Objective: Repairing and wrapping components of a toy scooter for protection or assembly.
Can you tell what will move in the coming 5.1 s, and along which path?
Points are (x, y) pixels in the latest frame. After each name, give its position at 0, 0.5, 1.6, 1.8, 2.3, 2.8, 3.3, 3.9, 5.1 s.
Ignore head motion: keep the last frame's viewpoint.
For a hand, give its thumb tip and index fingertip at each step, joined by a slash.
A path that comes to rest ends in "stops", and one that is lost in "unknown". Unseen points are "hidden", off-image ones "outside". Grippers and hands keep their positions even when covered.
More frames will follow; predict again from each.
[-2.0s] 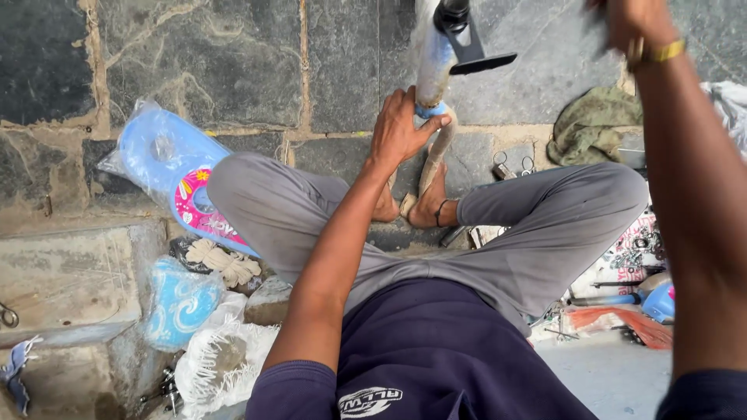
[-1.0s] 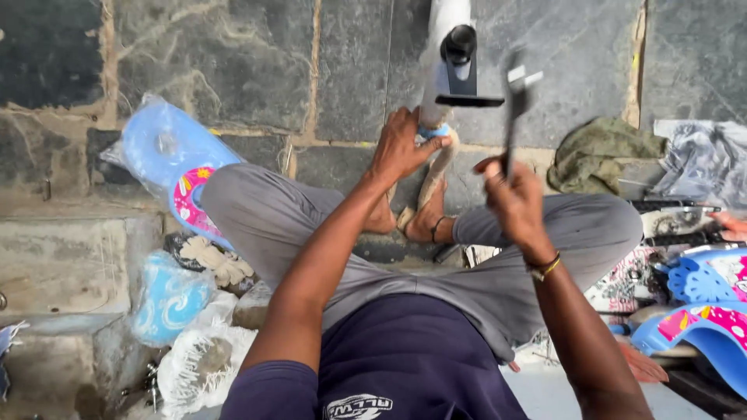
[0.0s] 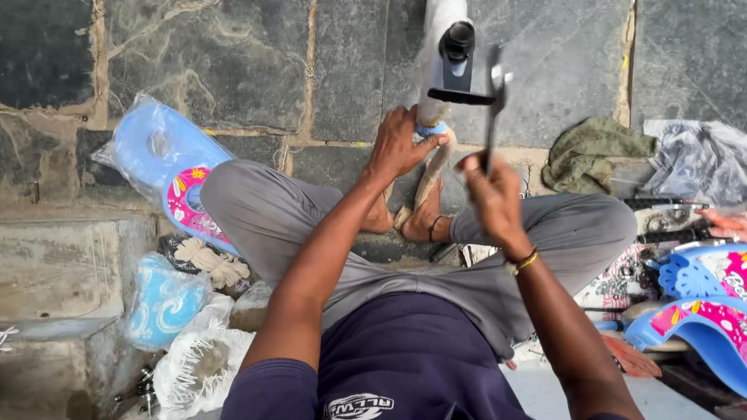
large steel open-ended wrench: (490, 134) (607, 154) (691, 225) (544, 165) (598, 156) (520, 125) hidden hidden (324, 184)
wrapped blue bike frame with fork: (437, 77) (433, 78) (434, 79) (434, 78) (424, 73) (427, 76) (427, 76) (418, 62) (442, 61)
left hand: (446, 144)/(423, 119) (443, 143)/(416, 113) (438, 143)/(418, 106) (444, 138)/(418, 114) (440, 134)/(411, 109) (438, 135)/(411, 112) (435, 138)/(409, 114) (434, 135)/(419, 112) (450, 114)/(420, 101)
right hand: (491, 155)/(482, 166) (558, 180)/(546, 183) (701, 205)/(672, 200) (535, 157)/(521, 159) (569, 136)/(541, 140) (488, 146)/(478, 149) (488, 155)/(478, 164) (704, 315)/(716, 317) (350, 195)/(367, 196)

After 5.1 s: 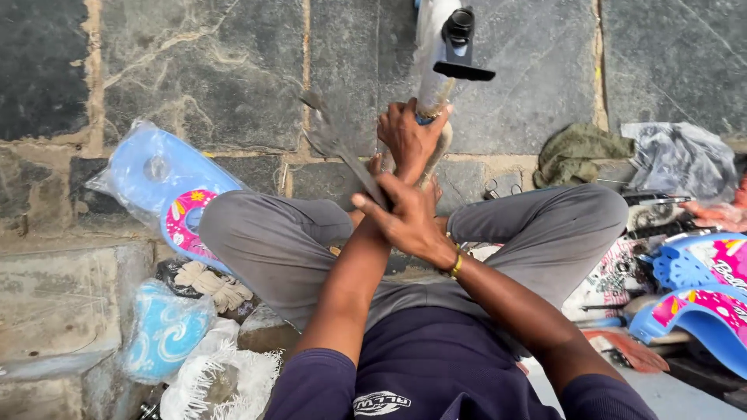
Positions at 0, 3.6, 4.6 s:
large steel open-ended wrench: (356, 169) (589, 244) hidden
wrapped blue bike frame with fork: (437, 64) outside (544, 5)
left hand: (450, 111)/(421, 102) (528, 40)/(532, 12) (538, 40)/(511, 23)
right hand: (368, 190)/(384, 190) (712, 239)/(710, 243) (677, 226)/(677, 229)

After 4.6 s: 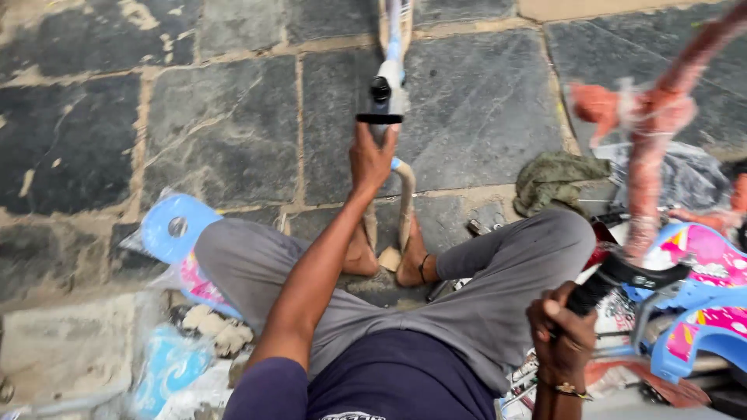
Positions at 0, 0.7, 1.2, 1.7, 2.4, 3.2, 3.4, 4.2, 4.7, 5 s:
orange-wrapped handlebar with black grips: (654, 114) (482, 167) (469, 229) (416, 328) (414, 337) stops
wrapped blue bike frame with fork: (388, 99) (358, 171) stops
left hand: (392, 128)/(369, 116) (449, 146)/(463, 156) (442, 167)/(449, 207) (405, 253)/(424, 297) (406, 268)/(415, 303) (399, 270)/(412, 303) (395, 272)/(417, 296) (383, 260)/(401, 289) (378, 262)/(406, 267) (380, 260)/(406, 274)
right hand: (551, 305)/(558, 307) (487, 299)/(479, 309) (453, 316)/(464, 285) (447, 338)/(438, 318) (441, 325)/(429, 299) (428, 300)/(435, 312) (424, 292)/(428, 298) (408, 288)/(415, 290) (412, 289)/(412, 288) (423, 296)/(427, 296)

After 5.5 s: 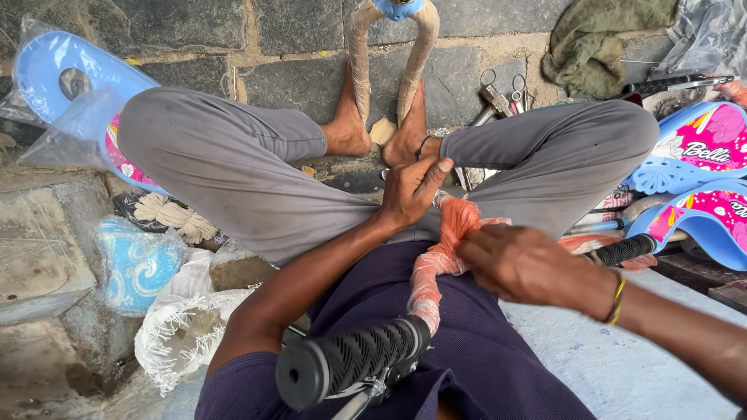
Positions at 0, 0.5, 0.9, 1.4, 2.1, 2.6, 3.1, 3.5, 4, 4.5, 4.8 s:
orange-wrapped handlebar with black grips: (455, 251) (461, 255) (451, 258) (460, 257) (460, 259) (456, 253) (438, 238) (437, 224) (438, 212) (434, 212) (456, 223)
left hand: (447, 165)/(433, 184) (430, 165)/(439, 179) (431, 168)/(439, 183) (429, 169)/(444, 160) (427, 168)/(447, 138) (427, 164)/(449, 160) (423, 142)/(433, 130) (408, 178)/(416, 167) (439, 178)/(436, 156) (443, 177)/(427, 153) (462, 184)/(451, 174)
right hand: (480, 275)/(475, 259) (476, 199)/(464, 193) (447, 253)/(444, 239) (455, 200)/(441, 188) (445, 194)/(436, 179) (589, 206)/(572, 205) (442, 239)/(443, 232) (441, 231)/(453, 221) (444, 219)/(452, 206) (543, 265)/(523, 246) (493, 94)/(496, 81)

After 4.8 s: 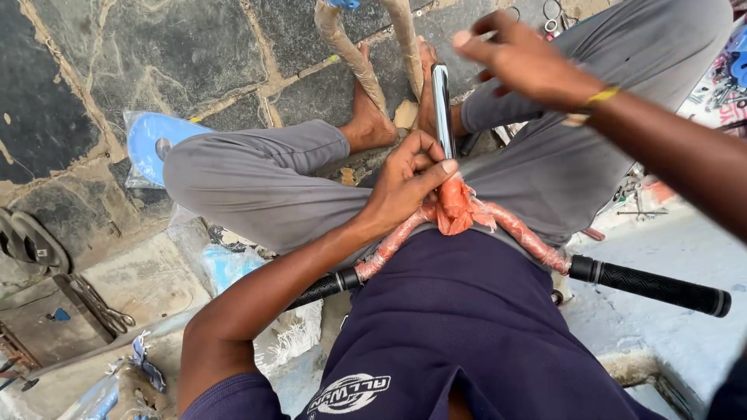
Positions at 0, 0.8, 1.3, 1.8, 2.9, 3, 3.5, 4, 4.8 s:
orange-wrapped handlebar with black grips: (454, 208) (470, 201) (467, 202) (458, 208) (457, 205) (457, 201) (455, 203) stops
left hand: (450, 166)/(438, 158) (454, 211)/(460, 178) (450, 201)/(455, 175) (405, 170)/(410, 154) (437, 192)/(435, 160) (439, 198)/(435, 158) (438, 192)/(429, 164) (444, 196)/(445, 174) (446, 199)/(442, 206)
right hand: (455, 58)/(475, 34) (425, 64)/(428, 67) (422, 68)/(423, 70) (421, 72)/(424, 71) (419, 73)/(423, 71) (418, 74)/(421, 72) (417, 77)/(420, 76) stops

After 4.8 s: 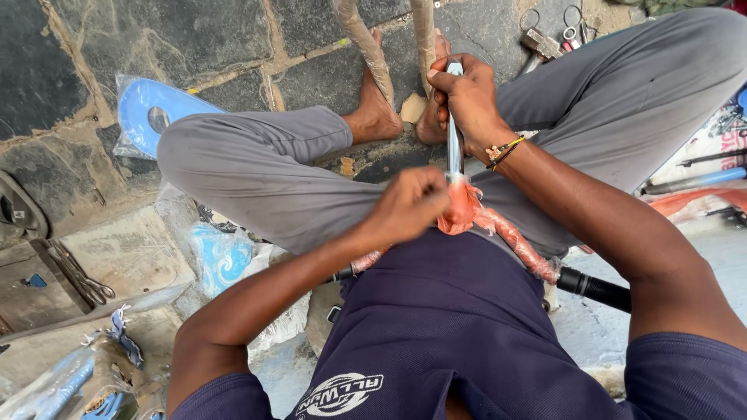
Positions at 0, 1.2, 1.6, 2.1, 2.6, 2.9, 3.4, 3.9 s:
orange-wrapped handlebar with black grips: (460, 210) (466, 209) (465, 211) (461, 211) (452, 208) (449, 205) (445, 209) (451, 204)
left hand: (449, 202)/(443, 209) (454, 207)/(486, 186) (447, 216)/(499, 190) (469, 213)/(474, 206) (436, 202)/(433, 181) (441, 207)/(446, 195) (448, 208)/(449, 181) (450, 203)/(438, 185)
right hand: (432, 71)/(436, 68) (434, 71)/(438, 70) (433, 71)/(438, 71) (432, 70)/(437, 69) (430, 68)/(434, 65) (458, 134)/(464, 146) (462, 198)/(461, 180) (477, 219)/(479, 197)

